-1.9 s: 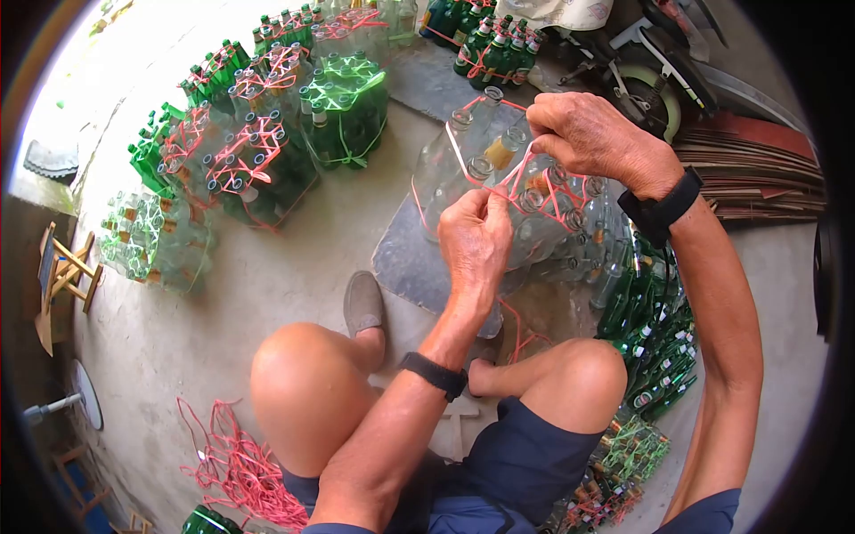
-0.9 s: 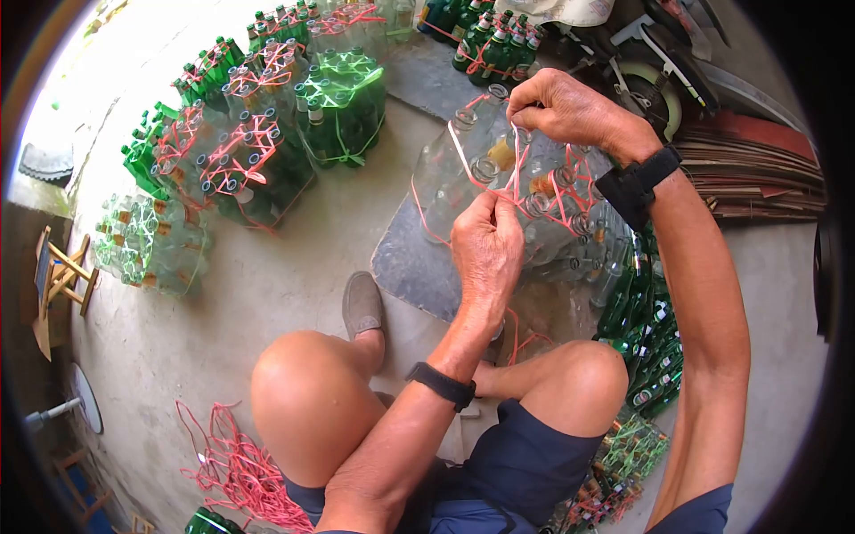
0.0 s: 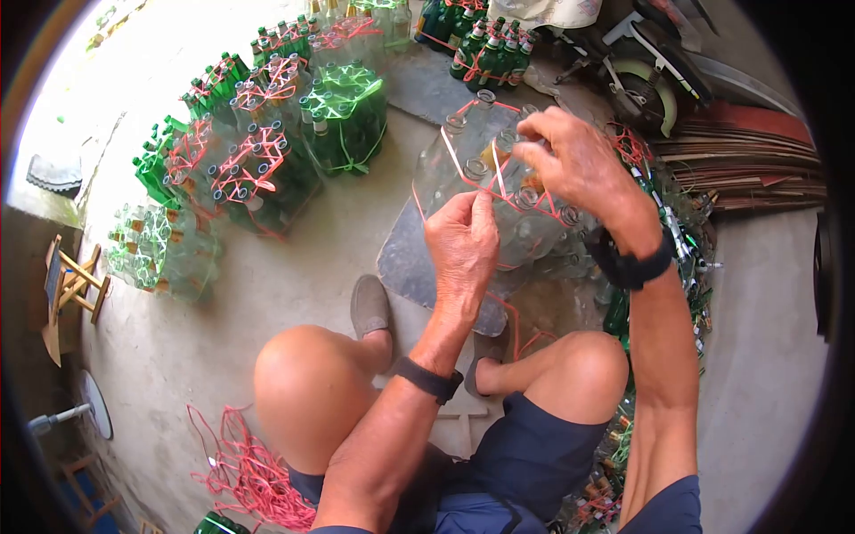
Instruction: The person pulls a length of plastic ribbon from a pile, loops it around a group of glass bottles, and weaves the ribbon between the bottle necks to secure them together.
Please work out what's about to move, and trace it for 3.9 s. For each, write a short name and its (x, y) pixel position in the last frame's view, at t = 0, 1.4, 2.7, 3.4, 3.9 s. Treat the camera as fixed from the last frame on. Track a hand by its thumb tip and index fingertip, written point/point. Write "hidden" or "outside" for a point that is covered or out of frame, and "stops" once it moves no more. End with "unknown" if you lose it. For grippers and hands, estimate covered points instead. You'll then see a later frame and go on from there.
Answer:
bundle of clear glass bottles: (492, 176) (519, 195) (520, 193) (531, 192) (519, 199)
red plastic ribbon: (498, 184) (510, 198) (513, 180) (495, 183) (487, 178)
left hand: (483, 198)/(491, 200) (497, 225)/(495, 228) (495, 163)/(484, 161) (477, 179)/(464, 175) (453, 168)/(445, 165)
right hand: (528, 151)/(531, 141) (536, 199)/(542, 187) (534, 204)/(539, 193) (526, 194)/(533, 183) (554, 195)/(568, 176)

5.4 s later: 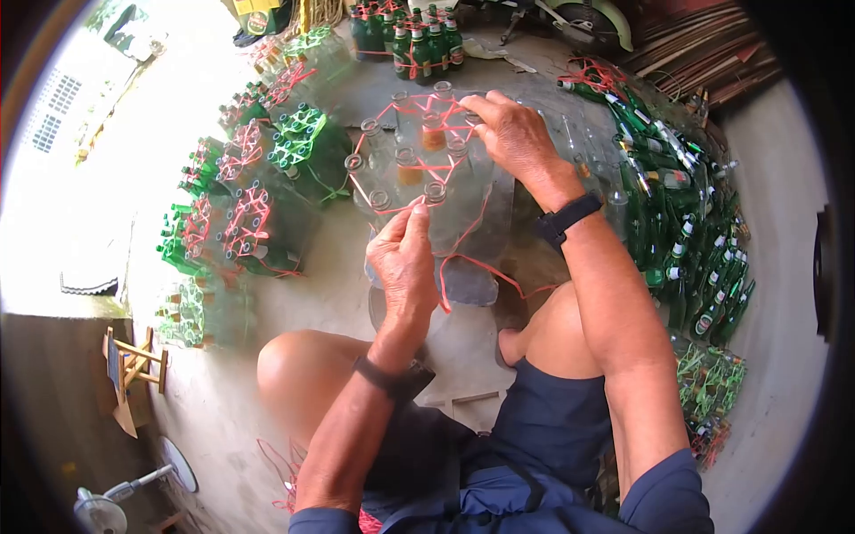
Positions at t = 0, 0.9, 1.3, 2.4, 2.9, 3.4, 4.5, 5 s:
bundle of clear glass bottles: (425, 167) (405, 169) (408, 169) (398, 181) (398, 181) (398, 181) (398, 181) (409, 176)
red plastic ribbon: (430, 191) (406, 209) (405, 207) (410, 195) (413, 186) (413, 186) (407, 190) (400, 196)
left hand: (420, 205)/(422, 199) (408, 214)/(414, 223) (407, 207)/(415, 231) (408, 209)/(421, 226) (406, 211)/(423, 213) (406, 210)/(424, 214) (399, 219)/(417, 224) (390, 219)/(401, 225)
right hand: (477, 124)/(466, 103) (423, 199)/(412, 199) (428, 199)/(422, 210) (433, 163)/(422, 157) (415, 142)/(418, 126) (403, 137)/(408, 127) (409, 140)/(407, 131) (409, 195)/(405, 149)

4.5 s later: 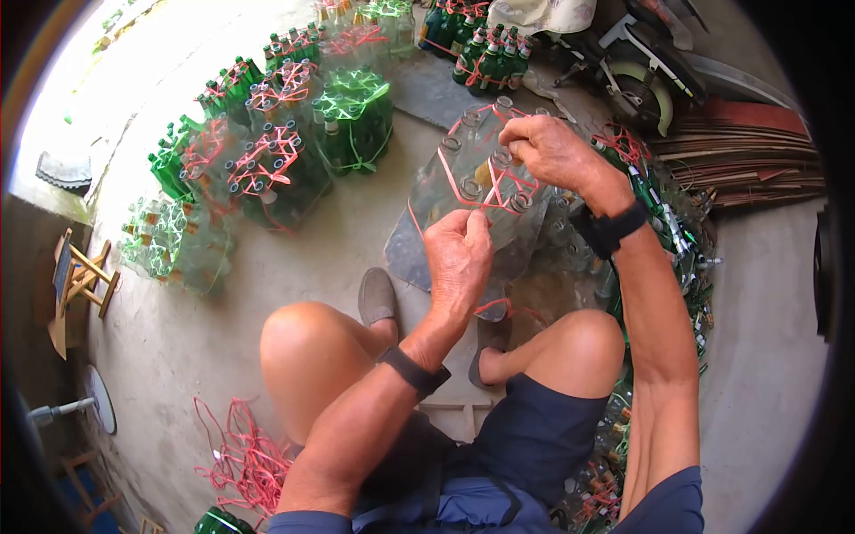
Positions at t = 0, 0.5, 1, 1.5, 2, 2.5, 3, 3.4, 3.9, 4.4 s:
bundle of clear glass bottles: (481, 178) (493, 178) (494, 179) (501, 174) (500, 169) (500, 174) (496, 174) (494, 177) (487, 175) (485, 180)
red plastic ribbon: (490, 191) (484, 194) (488, 193) (499, 187) (487, 182) (478, 185) (499, 191) (514, 204) (516, 206) (535, 215)
left hand: (479, 215)/(489, 226) (468, 212)/(472, 221) (469, 208)/(463, 220) (479, 180)/(467, 183) (466, 172)/(457, 170) (453, 174)/(440, 180) (477, 200)/(466, 211) (511, 214)/(506, 216) (512, 214)/(505, 219) (546, 223)/(545, 218)
right hand: (508, 147)/(504, 138) (499, 197)/(514, 154) (497, 201)/(513, 150) (496, 199)/(513, 164) (501, 204)/(514, 155) (514, 210)/(529, 183) (531, 208)/(540, 187) (550, 197)/(551, 172) (543, 197)/(557, 187) (555, 175)/(558, 160)

